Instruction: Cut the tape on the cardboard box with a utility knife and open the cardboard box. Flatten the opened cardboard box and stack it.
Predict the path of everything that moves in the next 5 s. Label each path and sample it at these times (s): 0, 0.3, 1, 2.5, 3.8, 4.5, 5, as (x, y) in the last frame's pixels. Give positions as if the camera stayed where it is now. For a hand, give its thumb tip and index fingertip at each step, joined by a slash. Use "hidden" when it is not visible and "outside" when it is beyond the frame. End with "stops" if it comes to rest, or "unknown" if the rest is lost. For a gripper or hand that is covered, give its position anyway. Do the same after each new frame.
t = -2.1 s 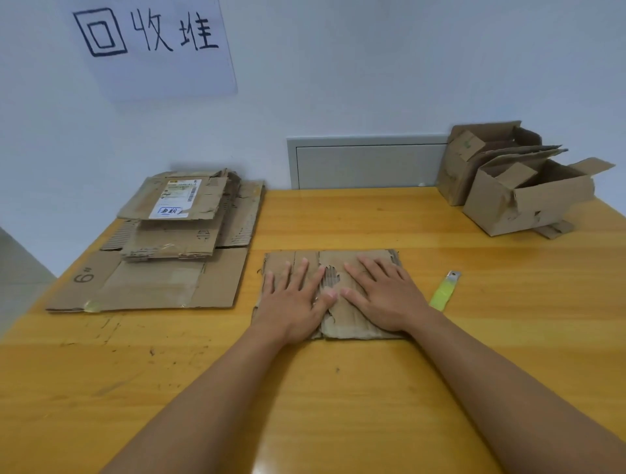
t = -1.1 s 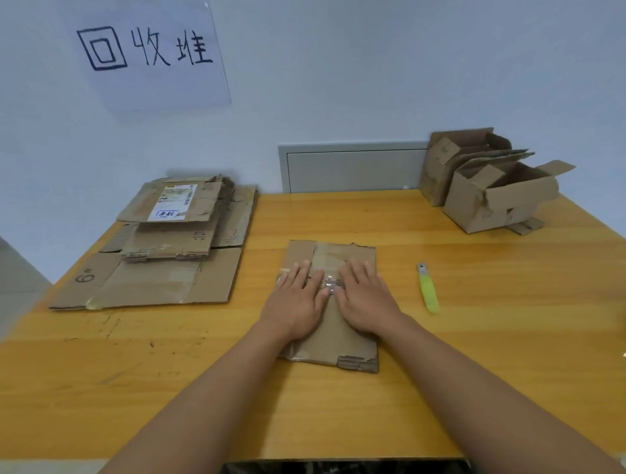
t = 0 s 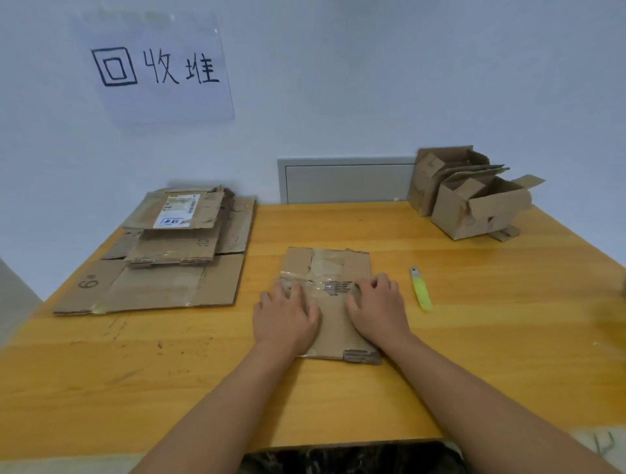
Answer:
flattened taped cardboard box: (328, 303) (329, 299) (323, 288) (207, 234) (194, 224) (177, 216) (177, 216)
left hand: (312, 300)/(297, 284) (306, 300)/(295, 282) (284, 305)/(267, 264) (154, 229)/(160, 220) (193, 224)/(182, 211) (407, 256)/(394, 236) (480, 214)/(477, 193)
right hand: (351, 293)/(356, 286) (351, 303)/(370, 286) (353, 289)/(360, 271) (208, 219)/(217, 211) (223, 220)/(227, 205) (441, 233)/(444, 209) (494, 217)/(499, 195)

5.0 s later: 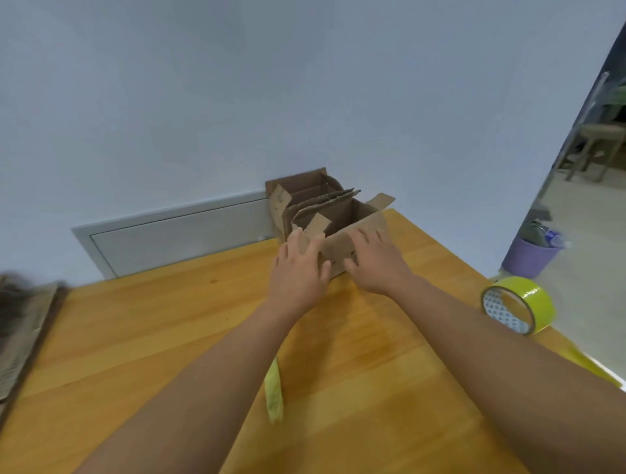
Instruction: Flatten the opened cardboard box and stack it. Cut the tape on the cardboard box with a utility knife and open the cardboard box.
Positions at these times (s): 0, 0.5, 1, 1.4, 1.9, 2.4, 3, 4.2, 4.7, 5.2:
small cardboard box with a hole: (342, 235) (335, 235) (277, 273) (193, 324) (196, 360) (188, 370) (186, 355) (185, 365) stops
left hand: (328, 260)/(322, 234) (326, 271)/(319, 229) (250, 334)/(188, 257) (73, 430)/outside outside/(16, 443) outside outside outside outside outside/(18, 400)
right hand: (346, 258)/(348, 229) (331, 252)/(337, 233) (249, 319)/(257, 282) (123, 399)/(134, 334) (159, 423)/(185, 375) (151, 414)/(180, 379) (158, 410)/(192, 331) (188, 382)/(156, 375) (165, 373)/(173, 349) (124, 424)/(150, 352)

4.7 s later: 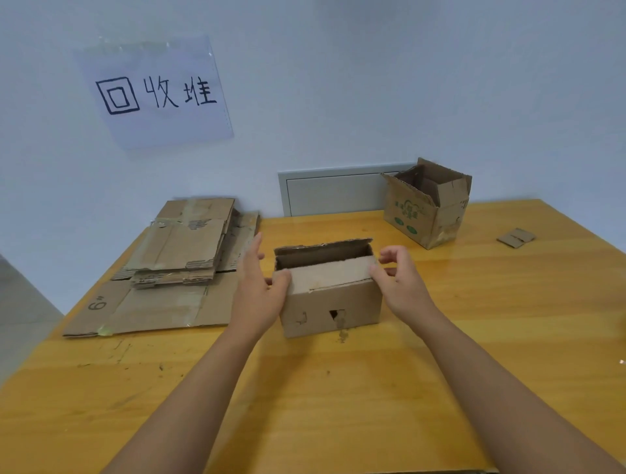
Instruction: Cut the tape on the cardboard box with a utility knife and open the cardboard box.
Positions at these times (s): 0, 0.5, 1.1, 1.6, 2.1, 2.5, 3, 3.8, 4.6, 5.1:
small cardboard box with a hole: (329, 291) (330, 290) (332, 300) (351, 297) (348, 296) stops
yellow utility knife: (424, 295) (424, 295) (424, 295) (419, 298) (378, 225) (323, 235) (325, 241) (332, 250) (333, 253) (357, 265)
left hand: (285, 266)/(263, 233) (289, 268)/(293, 254) (302, 272)/(295, 258) (343, 275)/(318, 245) (341, 279)/(315, 250) (331, 276)/(309, 251) (323, 279)/(315, 259) (321, 279)/(319, 265) stops
right hand: (372, 262)/(374, 251) (357, 280)/(358, 250) (369, 282)/(375, 298) (418, 302)/(413, 286) (362, 232)/(368, 221) (318, 236)/(314, 233) (323, 243)/(314, 239) (328, 252)/(322, 250) (329, 253)/(324, 249) (353, 266)/(345, 264)

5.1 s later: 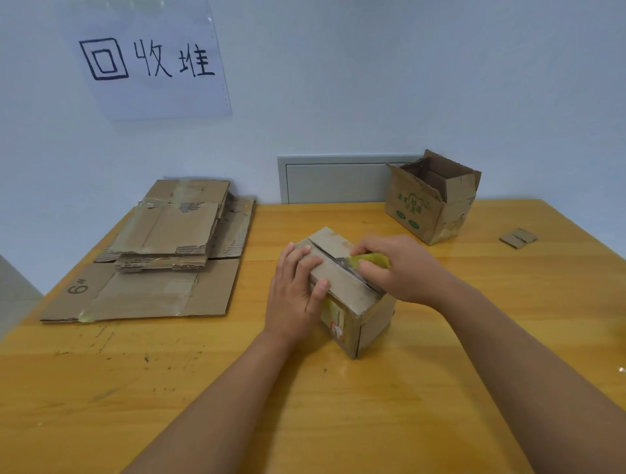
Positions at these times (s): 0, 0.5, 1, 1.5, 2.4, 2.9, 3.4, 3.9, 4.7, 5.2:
small cardboard box with a hole: (346, 293) (342, 292) (344, 291) (346, 292) (345, 289) (349, 294) (353, 296) stops
yellow utility knife: (365, 261) (378, 267) (403, 273) (429, 308) (412, 288) (446, 264) (450, 294) (431, 298) (422, 286) (428, 276)
left hand: (324, 274)/(321, 260) (347, 294)/(339, 275) (363, 313)/(342, 280) (365, 312)/(344, 280) (384, 310)/(361, 283) (394, 328)/(370, 281) (398, 325)/(376, 281) stops
right hand: (358, 262)/(350, 259) (360, 274)/(357, 266) (382, 274)/(378, 279) (416, 307)/(404, 299) (395, 286)/(388, 254) (429, 257)/(421, 249) (435, 288)/(426, 284) (414, 289)/(406, 295) (406, 277)/(401, 283) (414, 270)/(409, 274)

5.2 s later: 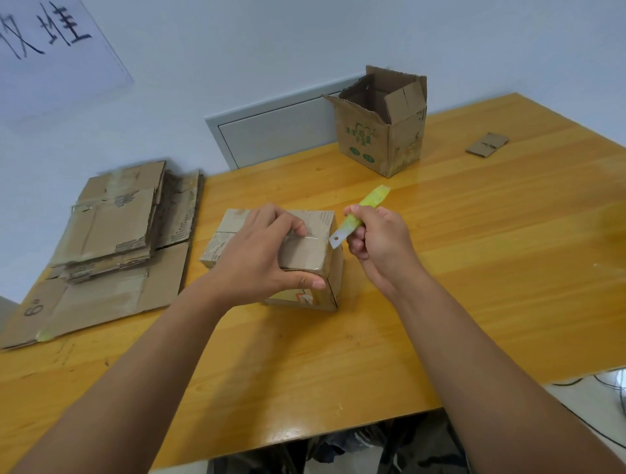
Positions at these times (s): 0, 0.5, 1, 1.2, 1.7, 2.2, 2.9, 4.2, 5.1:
yellow utility knife: (359, 216) (351, 226) (348, 221) (356, 209) (352, 216) (386, 214) (367, 238) (353, 223) (374, 205)
left hand: (326, 284)/(309, 234) (326, 283)/(310, 233) (326, 282)/(310, 233) (326, 283)/(310, 234) (323, 282)/(304, 233) (306, 225)/(311, 210) (310, 237)/(322, 202) (309, 232)/(320, 206) (309, 229)/(320, 205)
right hand: (351, 211)/(345, 217) (339, 221)/(340, 227) (336, 216)/(339, 223) (347, 204)/(344, 210) (340, 218)/(327, 193) (363, 210)/(363, 197) (360, 239)/(354, 236) (348, 217)/(342, 225) (369, 199)/(366, 202)

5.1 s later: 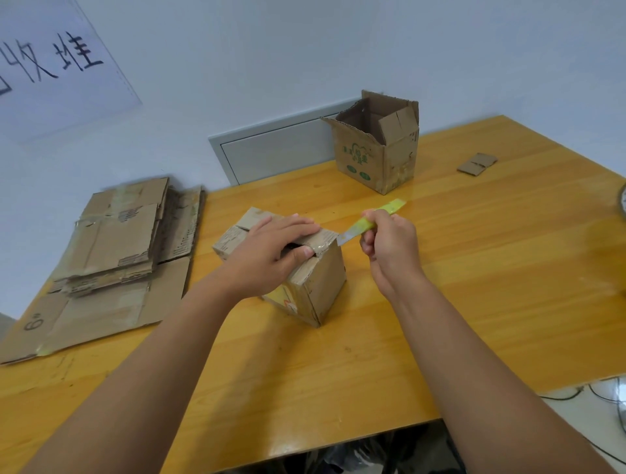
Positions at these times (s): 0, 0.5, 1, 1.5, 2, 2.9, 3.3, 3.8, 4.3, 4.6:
small cardboard box with a hole: (286, 266) (284, 266) (284, 267) (286, 269) (269, 278) (242, 277) (245, 277) (246, 277) (248, 275) (252, 271)
yellow utility knife: (371, 222) (352, 237) (364, 225) (380, 209) (312, 214) (335, 251) (323, 270) (320, 263) (326, 271) (328, 270)
left hand: (309, 245)/(320, 222) (309, 245)/(319, 221) (313, 237)/(320, 225) (308, 277)/(322, 236) (276, 284)/(277, 249) (293, 292)/(279, 253) (286, 292)/(279, 255) (289, 287)/(279, 250) (297, 278)/(284, 243) (297, 268)/(286, 236)
right hand: (366, 216)/(363, 218) (349, 229)/(353, 238) (358, 222)/(364, 230) (369, 200)/(359, 185) (304, 216)/(291, 210) (297, 286)/(309, 233) (320, 280)/(324, 228) (328, 274)/(313, 250) (325, 282)/(319, 243) (324, 274)/(323, 242)

